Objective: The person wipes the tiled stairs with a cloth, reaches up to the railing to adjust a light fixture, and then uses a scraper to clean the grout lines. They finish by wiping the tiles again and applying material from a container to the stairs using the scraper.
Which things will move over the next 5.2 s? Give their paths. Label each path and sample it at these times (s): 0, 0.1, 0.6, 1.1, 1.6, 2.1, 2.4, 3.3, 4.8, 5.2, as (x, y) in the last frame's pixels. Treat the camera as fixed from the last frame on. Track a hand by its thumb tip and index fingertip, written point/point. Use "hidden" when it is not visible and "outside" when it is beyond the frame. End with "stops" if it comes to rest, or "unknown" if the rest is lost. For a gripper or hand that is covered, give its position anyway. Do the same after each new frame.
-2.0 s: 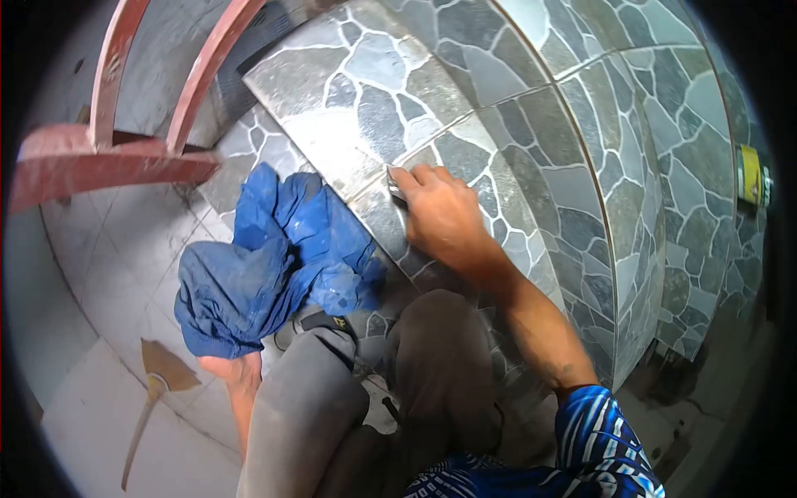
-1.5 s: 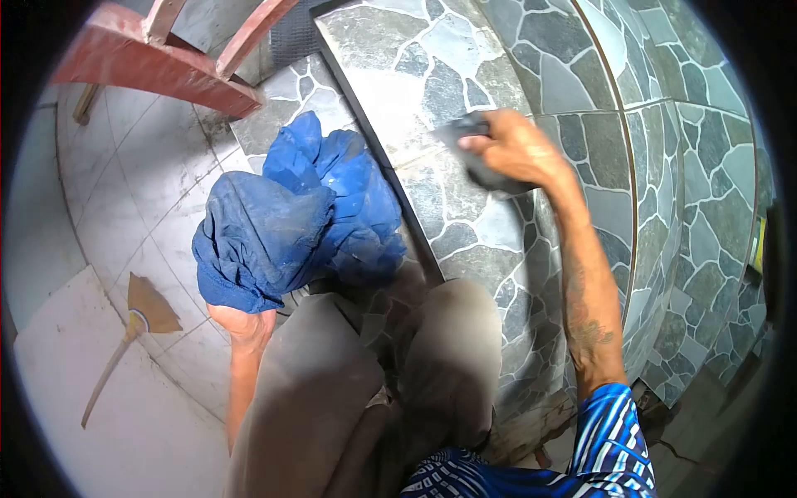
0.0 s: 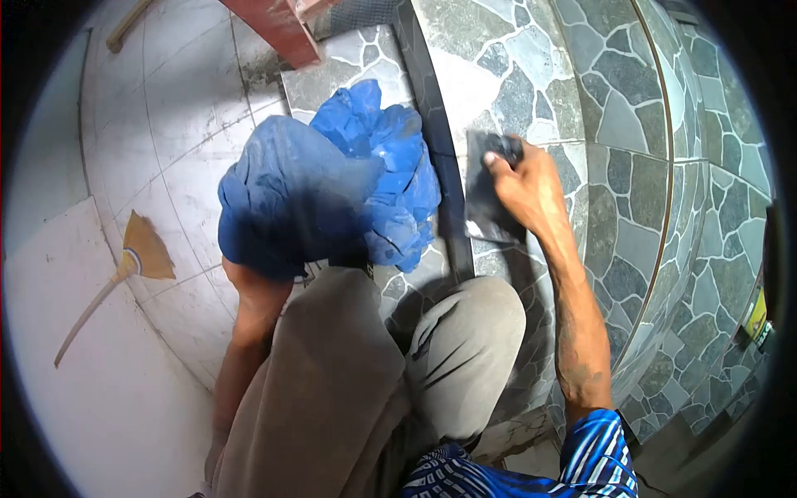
dark flat scraper: (489, 189) (475, 176) (474, 203) (464, 209) (459, 194) (473, 167) (475, 163) (472, 148) (484, 184) (481, 190)
left hand: (224, 234)/(252, 193) (232, 223)/(256, 184) (300, 239)/(268, 205) (298, 233)/(285, 213) (304, 230)/(292, 209) (313, 248)/(273, 212) (314, 242)/(275, 204) (305, 233)/(271, 200) (289, 240)/(258, 215) (302, 238)/(276, 209)
right hand: (492, 159)/(491, 156) (486, 150)/(486, 148) (489, 168)/(487, 161) (482, 173)/(480, 164) (480, 160)/(479, 148) (497, 173)/(474, 145) (496, 168)/(469, 142) (497, 153)/(465, 126) (502, 187)/(474, 159) (494, 196)/(476, 164)

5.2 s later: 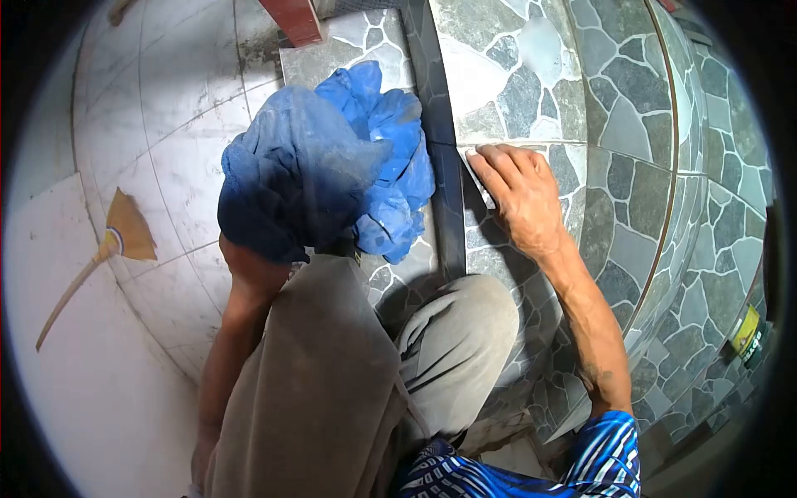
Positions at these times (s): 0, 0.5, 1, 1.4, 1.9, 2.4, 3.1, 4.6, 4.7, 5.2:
blue cloth: (327, 167) (327, 168) (328, 167) (326, 166) (325, 162) (313, 165) (318, 165) (192, 67) (416, 78) (438, 100)
dark flat scraper: (482, 182) (531, 173) (499, 134) (504, 126) (479, 133) (498, 190) (500, 192) (673, 339) (656, 314) (652, 311)
left hand: (290, 221)/(263, 188) (275, 226)/(251, 185) (225, 215)/(244, 171) (245, 216)/(247, 166) (262, 208)/(245, 173) (196, 199)/(218, 157) (201, 197)/(221, 153) (341, 118)/(345, 87) (425, 140)/(441, 109) (553, 57)/(529, 45)
right hand: (494, 189)/(478, 155) (536, 183)/(526, 153) (521, 136)/(507, 120) (519, 140)/(504, 121) (511, 147)/(507, 133) (499, 167)/(499, 169) (507, 171)/(504, 166) (697, 349)/(694, 334) (679, 318)/(674, 308) (671, 322)/(666, 308)

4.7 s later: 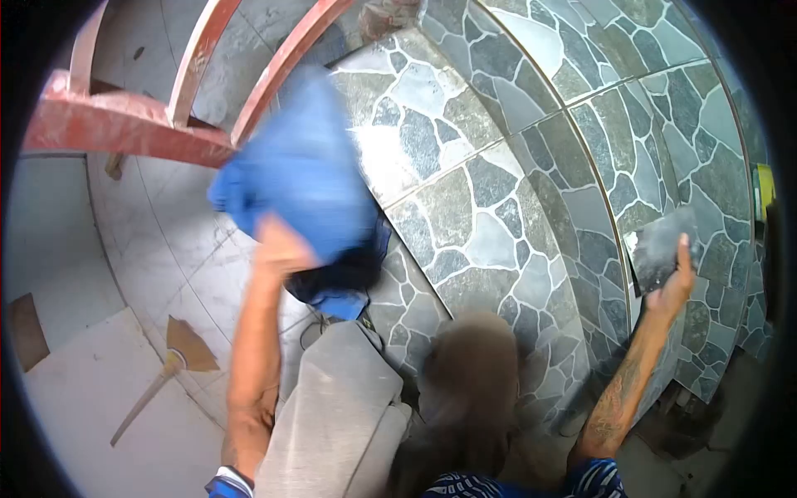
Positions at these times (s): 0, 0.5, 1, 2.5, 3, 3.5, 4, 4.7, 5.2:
blue cloth: (309, 187) (359, 180) (350, 127) (361, 127) (349, 139) (353, 153) (585, 147) (508, 120) (515, 121)
dark flat scraper: (659, 251) (651, 253) (649, 254) (661, 277) stops
green can with yellow label: hidden hidden hidden hidden (631, 263) (557, 174) (729, 299) (699, 325) (694, 323)
left hand: (334, 224)/(338, 196) (429, 88)/(409, 91) (458, 83)/(439, 86) (456, 133)/(433, 122) (434, 150)/(412, 137) (416, 182)/(417, 164) (725, 119)/(693, 121) (663, 124)/(652, 118) (673, 149)/(649, 137)
right hand: (685, 240)/(676, 232) (677, 249)/(667, 238) (679, 250)/(667, 246) unknown

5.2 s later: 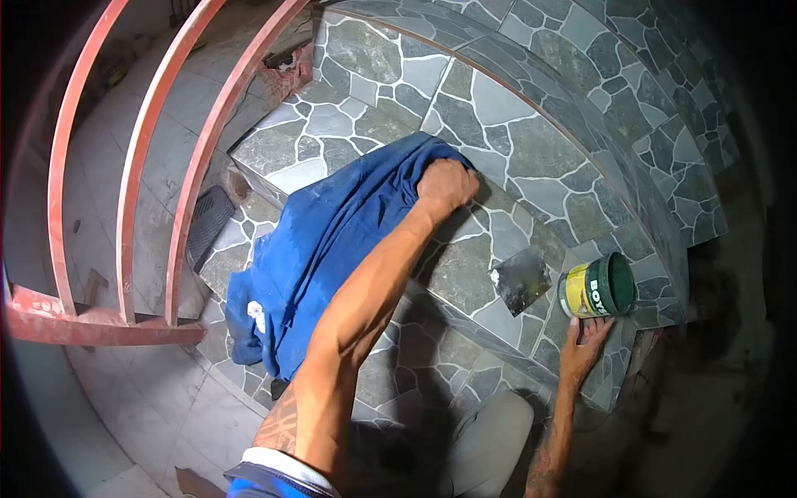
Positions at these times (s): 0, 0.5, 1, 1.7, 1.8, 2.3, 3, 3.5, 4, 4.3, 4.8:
blue cloth: (326, 243) (332, 244) (337, 241) (337, 249) (342, 249) (335, 261) (305, 326) (302, 280) (248, 385) (152, 362) (361, 185)
left hand: (472, 168)/(451, 173) (466, 149)/(449, 156) (482, 140)/(475, 148) (490, 158)/(476, 159) (492, 161)/(479, 162) (477, 173)/(462, 172) (288, 253)/(279, 252) (273, 371)/(271, 385) (91, 427)/(86, 377) unknown

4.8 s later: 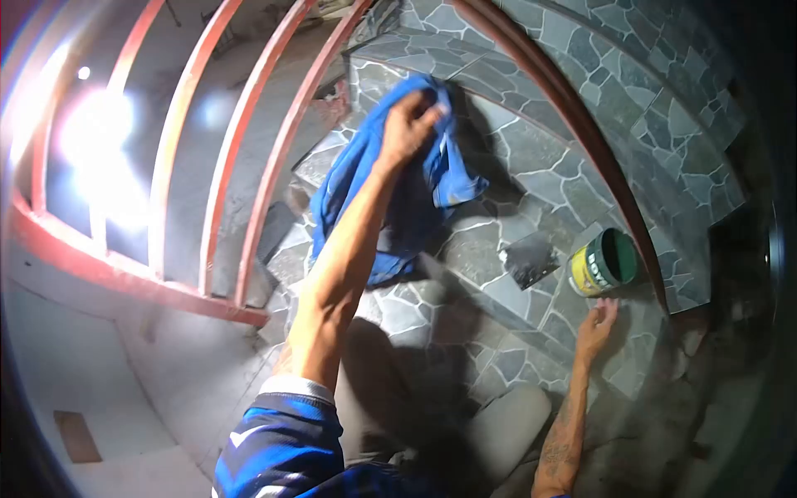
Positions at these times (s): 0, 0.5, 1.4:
blue cloth: (386, 187) (384, 205) (394, 204)
left hand: (438, 109)/(427, 108) (459, 143)/(454, 128) (443, 121)/(437, 122)

